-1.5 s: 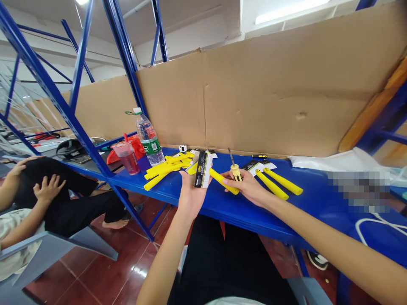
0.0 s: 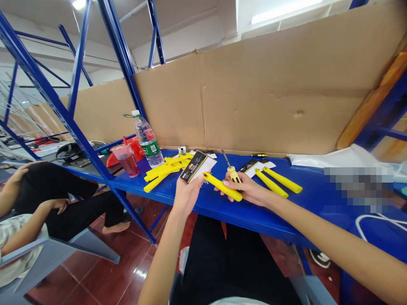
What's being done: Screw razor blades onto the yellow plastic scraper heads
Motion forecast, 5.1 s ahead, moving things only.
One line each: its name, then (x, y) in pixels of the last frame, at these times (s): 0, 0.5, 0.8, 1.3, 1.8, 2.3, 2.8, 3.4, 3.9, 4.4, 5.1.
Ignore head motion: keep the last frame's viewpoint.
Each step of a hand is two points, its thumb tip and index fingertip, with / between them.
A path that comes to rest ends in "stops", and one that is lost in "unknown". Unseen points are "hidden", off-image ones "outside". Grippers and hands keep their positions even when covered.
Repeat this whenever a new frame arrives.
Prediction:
yellow and black screwdriver: (233, 174) (237, 170) (235, 172) (233, 173) (234, 176) (255, 164) (260, 156) (254, 155) (233, 155) (190, 153) (210, 129)
yellow plastic scraper: (216, 182) (219, 174) (220, 175) (220, 174) (232, 187) (262, 184) (265, 182) stops
black and white card sleeve: (197, 168) (205, 169) (208, 169) (205, 168) (213, 170) (250, 171) stops
yellow plastic scraper: hidden hidden hidden hidden hidden hidden hidden (179, 142) (180, 179) (179, 183) (181, 182)
left hand: (205, 175)/(199, 165) (192, 165)/(205, 161) (212, 174)/(213, 166) (198, 167)/(200, 167) (204, 169)/(203, 166) (240, 162)/(238, 163) (225, 159)/(225, 157) (181, 146)/(180, 141) (180, 170)/(179, 168) (179, 173)/(177, 171) (182, 173)/(181, 172)
right hand: (223, 189)/(230, 184) (221, 182)/(229, 177) (221, 182)/(225, 175) (220, 181)/(226, 176) (224, 184)/(228, 184) (253, 167)/(259, 167) (258, 159)/(264, 158) (251, 156)/(255, 158) (221, 156)/(228, 164) (189, 160)/(192, 157) (193, 137)/(205, 139)

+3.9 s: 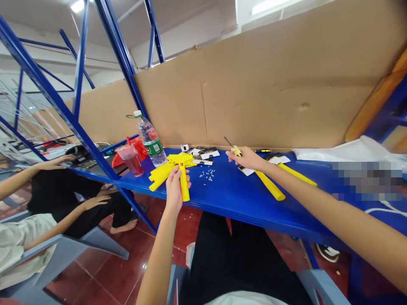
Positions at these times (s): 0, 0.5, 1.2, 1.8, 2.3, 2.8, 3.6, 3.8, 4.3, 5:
yellow and black screwdriver: (236, 151) (193, 150) (212, 126) (221, 141) (212, 151) (208, 151) (187, 143) (202, 135) (238, 151) (229, 161)
yellow plastic scraper: (183, 176) (183, 180) (184, 179) (210, 191) (209, 195) (206, 195) (191, 190) (192, 191) (198, 190) (200, 191)
silver razor blade: hidden hidden (199, 137) (216, 161) (214, 169) (210, 172) (192, 166) (193, 166) (199, 167) (202, 167)
yellow plastic clamp plate: hidden hidden hidden hidden hidden hidden hidden (192, 147) (213, 160) (204, 167)
left hand: (184, 168)/(182, 165) (183, 171)/(181, 169) (186, 170)/(184, 169) (219, 177)/(218, 172) (217, 174)/(218, 176) (213, 172)/(215, 177) (193, 167)/(196, 174) (195, 168)/(198, 174) (204, 168)/(203, 175) (207, 171)/(205, 176)
right hand: (224, 152)/(231, 161) (192, 157)/(195, 155) (195, 135)/(207, 136) (211, 159)/(223, 151) (209, 168)/(212, 164) (202, 168)/(207, 167) (183, 147)/(186, 146) (187, 144)/(199, 144) (216, 157)/(232, 162) (208, 168)/(223, 172)

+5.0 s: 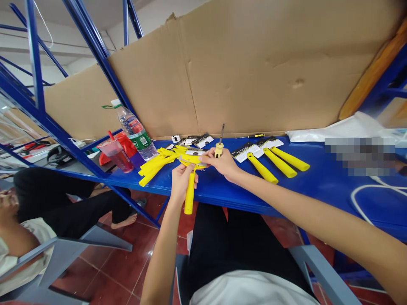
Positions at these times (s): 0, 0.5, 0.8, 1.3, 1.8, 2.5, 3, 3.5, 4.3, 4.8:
yellow and black screwdriver: (219, 149) (216, 154) (217, 153) (216, 153) (217, 152) (218, 147) (221, 145) (222, 144) (221, 145) (212, 156)
yellow plastic scraper: (191, 184) (191, 185) (190, 185) (190, 186) (191, 186) (193, 184) (196, 182) (196, 181) (179, 176) (174, 177)
silver razor blade: (191, 158) hidden hidden hidden hidden hidden hidden (198, 154) (174, 149) (169, 149)
yellow plastic clamp plate: (193, 158) (193, 162) (194, 163) (195, 165) (194, 164) (195, 164) (197, 161) (198, 159) (174, 154) (169, 155)
left hand: (197, 162)/(196, 167) (199, 161)/(199, 166) (200, 161)/(198, 167) (199, 161)/(198, 167) (201, 164)/(198, 168) (199, 164)/(199, 165) (202, 161)/(200, 164) (203, 163)/(203, 166) (179, 158)/(179, 163) (173, 157)/(175, 164)
right hand: (196, 159)/(214, 161) (195, 164)/(214, 164) (195, 162)/(215, 162) (195, 163)/(214, 162) (196, 161)/(216, 161) (196, 162)/(217, 159) (198, 159)/(217, 156) (200, 156)/(219, 155) (204, 151)/(213, 157) (205, 166)/(206, 165)

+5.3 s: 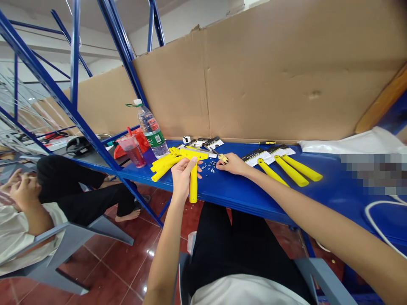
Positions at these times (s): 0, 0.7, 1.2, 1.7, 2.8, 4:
yellow and black screwdriver: (223, 158) (235, 145) (225, 156) (227, 152) (221, 164) (221, 163)
yellow plastic scraper: (193, 174) (203, 184) (207, 188) (207, 188) (181, 180) (197, 182)
silver razor blade: (194, 150) (215, 165) hidden hidden hidden hidden
yellow plastic clamp plate: (193, 155) (213, 167) (218, 172) (219, 172) (188, 162) (204, 165)
left hand: (199, 157)/(198, 162) (218, 169)/(214, 174) (223, 174)/(219, 176) (224, 175)/(220, 177) (192, 163)/(190, 169) (209, 167)/(208, 169)
right hand: (217, 167)/(218, 168) (218, 155)/(233, 155) (213, 167)/(227, 163) (214, 168)/(226, 163) (213, 171)/(214, 172) (210, 169)/(214, 170)

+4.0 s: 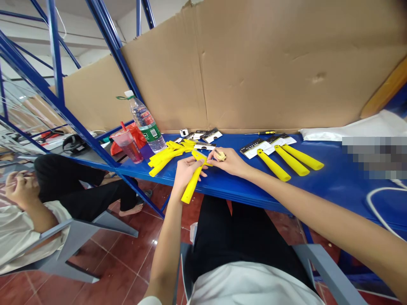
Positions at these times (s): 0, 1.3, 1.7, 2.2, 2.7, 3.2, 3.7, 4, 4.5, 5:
yellow and black screwdriver: (219, 155) (228, 145) (232, 142) (233, 139) (229, 145) (221, 154) (212, 162) (229, 145) (239, 136) (234, 139)
yellow plastic scraper: (195, 176) (200, 178) (209, 164) (210, 160) (178, 166) (176, 166) (179, 164) (188, 164) (212, 170) (212, 173)
yellow plastic clamp plate: (202, 158) (210, 160) (215, 156) (216, 153) (177, 142) (173, 141) (178, 142) (189, 145) (218, 151) (219, 153)
left hand: (206, 160)/(205, 162) (214, 163)/(212, 163) (209, 168)/(216, 153) (210, 167)/(219, 156) (176, 157)/(169, 147) (174, 156)/(167, 143) (178, 153)/(174, 147) (188, 153)/(184, 149) (216, 159)/(212, 151) (219, 161)/(213, 154)
right hand: (207, 162)/(212, 163) (208, 160)/(223, 156) (211, 154)/(226, 151) (211, 148)/(225, 149) (211, 154)/(223, 156) (207, 163)/(214, 163) (206, 167)/(208, 168) (213, 149)/(224, 154) (216, 139)/(233, 144) (213, 152)/(231, 147)

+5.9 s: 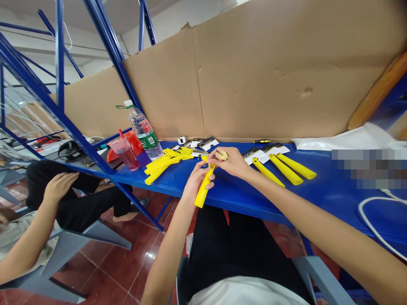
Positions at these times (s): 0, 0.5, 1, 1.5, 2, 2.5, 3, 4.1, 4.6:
yellow and black screwdriver: (221, 155) (226, 148) (227, 146) (226, 148) (226, 150) (228, 146) (228, 145) (231, 128) (234, 134)
yellow plastic clamp plate: (211, 162) (215, 162) (215, 161) (216, 162) (213, 160) (217, 161) (220, 163) (212, 162) (213, 161)
right hand: (206, 160)/(213, 162) (206, 160)/(224, 157) (208, 161)/(226, 156) (208, 159)/(225, 156) (208, 161)/(226, 158) (209, 161)/(226, 156) (210, 163)/(226, 155) (234, 130)/(242, 126) (240, 128)/(252, 111)

